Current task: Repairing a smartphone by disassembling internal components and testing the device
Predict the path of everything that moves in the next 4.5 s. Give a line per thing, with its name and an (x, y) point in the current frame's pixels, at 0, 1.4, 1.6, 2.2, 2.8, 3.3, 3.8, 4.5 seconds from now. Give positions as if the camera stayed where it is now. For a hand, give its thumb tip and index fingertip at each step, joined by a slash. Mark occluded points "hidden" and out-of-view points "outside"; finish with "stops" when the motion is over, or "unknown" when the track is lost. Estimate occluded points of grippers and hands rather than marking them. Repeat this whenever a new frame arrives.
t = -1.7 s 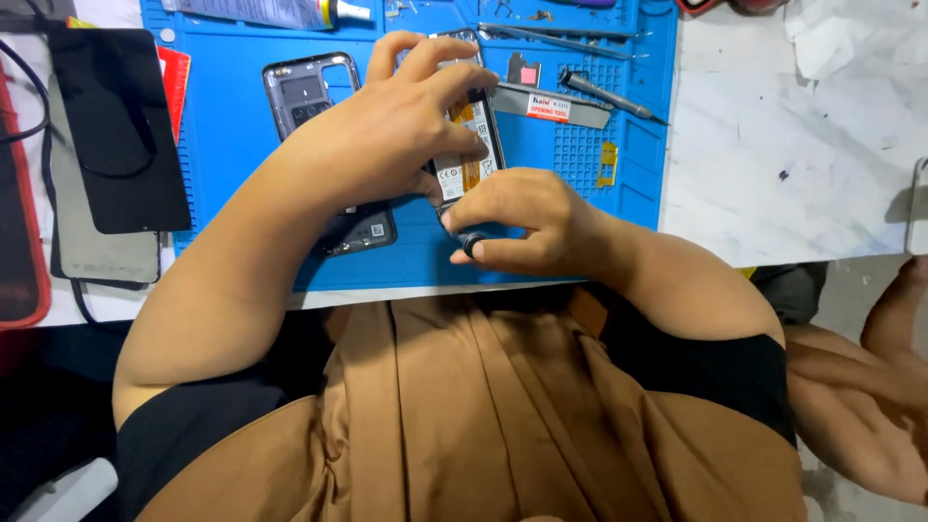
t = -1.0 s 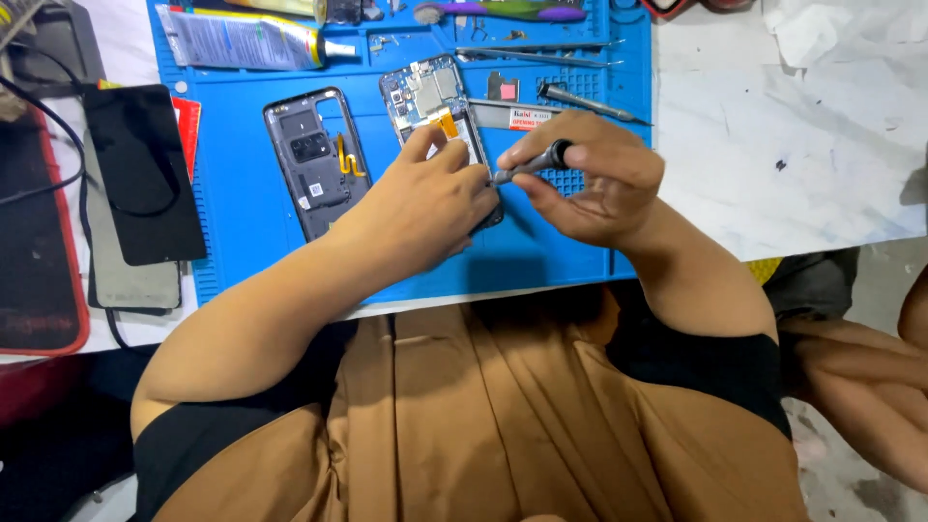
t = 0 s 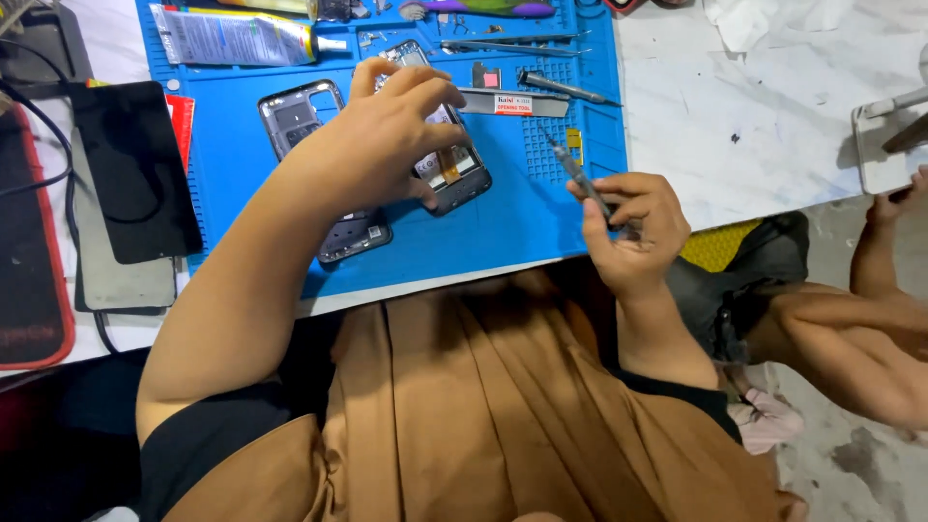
opened smartphone with exposed battery: (432, 130) (402, 138) (400, 146) (399, 132) (392, 133) stops
silver precision screwdriver with black cap: (583, 181) (522, 137) stops
flat metal opening tool with red label: (512, 103) (547, 98) (559, 136) (547, 182) (541, 172) (535, 134) (497, 169) (479, 160)
left hand: (424, 210)/(459, 146) (405, 229)/(440, 142) (410, 226)/(442, 139) (414, 217)/(442, 138) (405, 209)/(436, 140) (404, 202)/(429, 141) (404, 204)/(429, 140) (404, 216)/(430, 140)
right hand: (585, 196)/(622, 216) (530, 112)/(521, 105) (528, 154)/(545, 139) (504, 173)/(533, 158) (495, 167)/(506, 157) (486, 152)/(492, 144) (479, 172)/(471, 161) (460, 162)/(457, 152)

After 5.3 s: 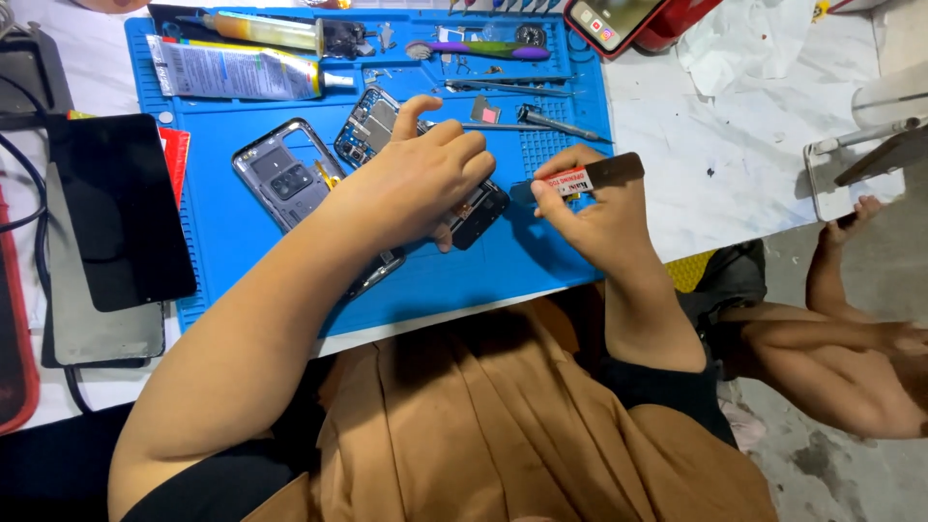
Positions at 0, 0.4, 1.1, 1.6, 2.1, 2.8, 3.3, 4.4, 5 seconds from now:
flat metal opening tool with red label: (577, 180) (573, 201) (575, 178) (578, 221) (560, 233) (517, 297) (520, 271) (512, 284) (504, 276)
left hand: (434, 248)/(469, 175) (434, 248)/(470, 173) (433, 243)/(471, 170) (437, 248)/(479, 173) (429, 248)/(484, 184) (423, 262)/(472, 174) stops
right hand: (535, 186)/(540, 179) (532, 205)/(537, 193) (536, 188)/(542, 180) (535, 219)/(553, 209) (528, 235)/(561, 204) (498, 290)/(488, 287) (495, 275)/(493, 262) (492, 282)/(490, 277) (489, 273)/(484, 268)

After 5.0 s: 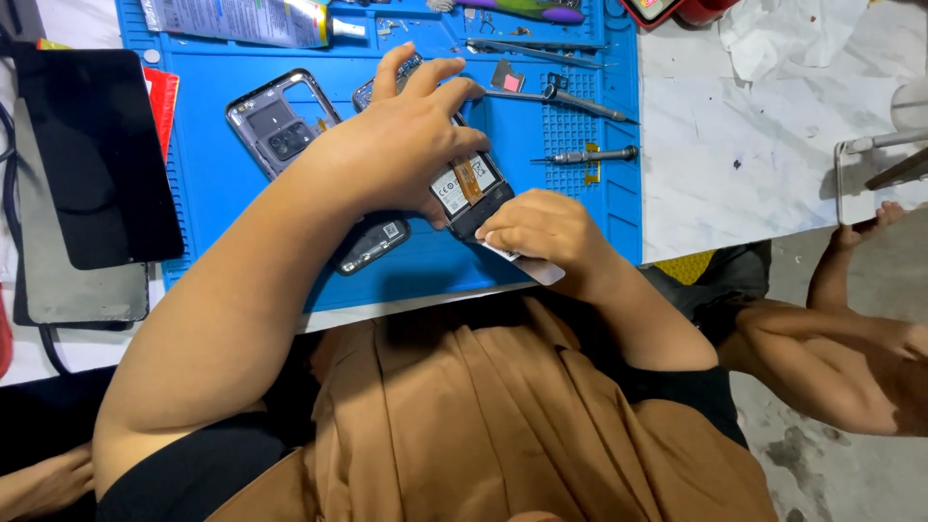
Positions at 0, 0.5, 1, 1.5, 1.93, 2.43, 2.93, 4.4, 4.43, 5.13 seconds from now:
opened smartphone with exposed battery: (436, 151) (446, 142) (444, 146) (442, 144) (434, 140) (431, 144) (431, 144) (425, 133) stops
flat metal opening tool with red label: (513, 257) (530, 290) (520, 305) (557, 280) (595, 127) hidden hidden (579, 127) (579, 127) (572, 141)
left hand: (426, 236)/(480, 143) (444, 225)/(476, 147) (441, 230)/(480, 129) (425, 230)/(465, 130) (425, 229)/(456, 120) (416, 230)/(454, 113) (423, 218)/(459, 102) (434, 211)/(462, 122) stops
right hand: (497, 252)/(492, 247) (521, 274)/(512, 270) (507, 289)/(498, 276) (511, 256)/(511, 245) (543, 128)/(557, 100) unknown

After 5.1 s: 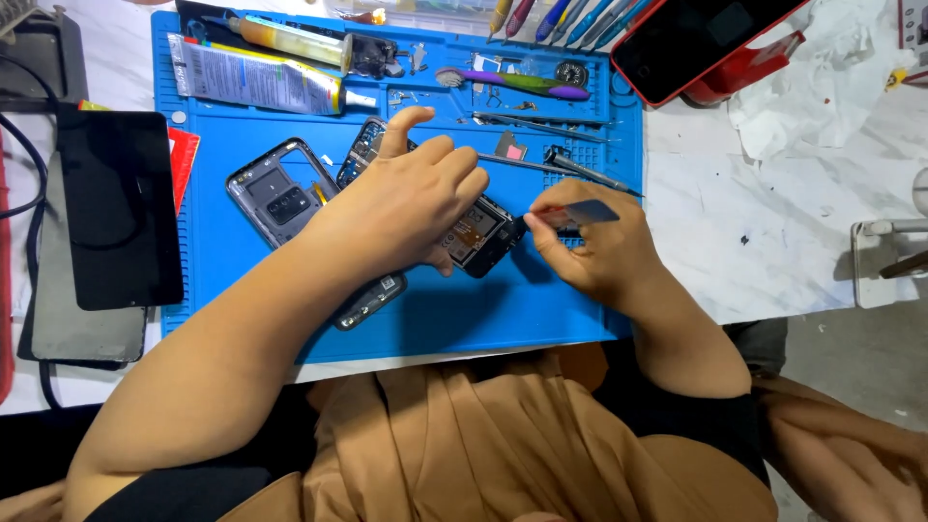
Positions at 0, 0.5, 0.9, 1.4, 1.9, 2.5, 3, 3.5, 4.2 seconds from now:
flat metal opening tool with red label: (566, 216) (558, 175) (553, 177) (573, 186) (593, 164) (593, 154) (567, 158) (533, 161) (524, 172)
small black speaker cover: (492, 251) (492, 251) (496, 252) (491, 258) (437, 217) hidden hidden hidden hidden
left hand: (433, 274)/(460, 196) (436, 276)/(462, 189) (439, 278)/(462, 189) (471, 273)/(477, 262) (410, 245)/(442, 214) (349, 233)/(332, 218) (367, 207)/(356, 184) (416, 207)/(438, 162) (446, 216)/(451, 183)
right hand: (535, 222)/(537, 212) (516, 208)/(523, 190) (520, 215)/(526, 190) (538, 225)/(547, 202) (546, 196)/(559, 173) (551, 184)/(563, 162) (538, 188)/(547, 168) (519, 188)/(520, 164) (514, 201)/(523, 201)

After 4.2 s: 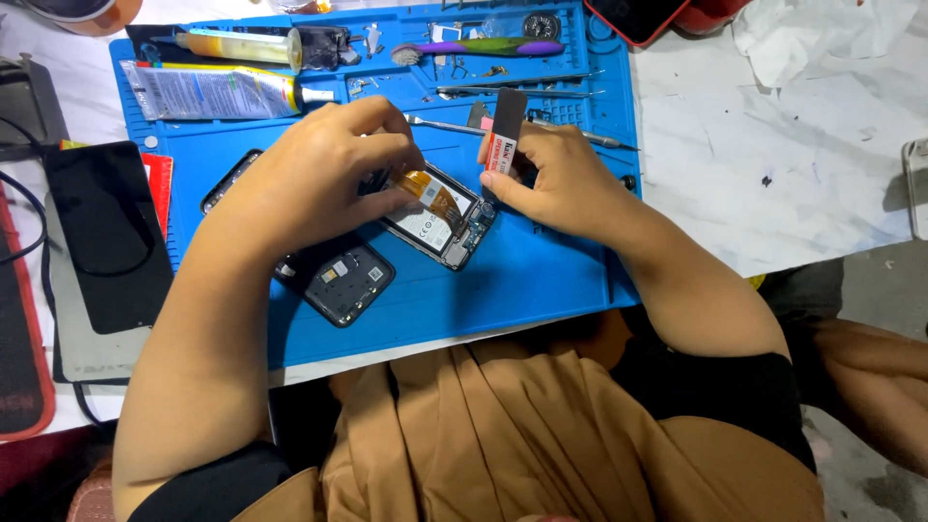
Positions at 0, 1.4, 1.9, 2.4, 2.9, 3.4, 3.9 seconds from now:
opened smartphone with exposed battery: (412, 197) (403, 194) (393, 197) (397, 197) (394, 194) (402, 193) (402, 189)
flat metal opening tool with red label: (502, 142) (448, 134) stops
left hand: (411, 204)/(409, 168) (343, 80)/(338, 78) (360, 148)/(367, 137) (372, 151)/(378, 144) (370, 156)/(386, 144) (358, 154)/(385, 132) (357, 157)/(379, 150)
right hand: (488, 177)/(499, 174) (486, 176)/(473, 154) (456, 241)/(433, 214) (461, 240)/(435, 214) (455, 235)/(432, 214) (461, 232)/(440, 214) (463, 232)/(449, 212)

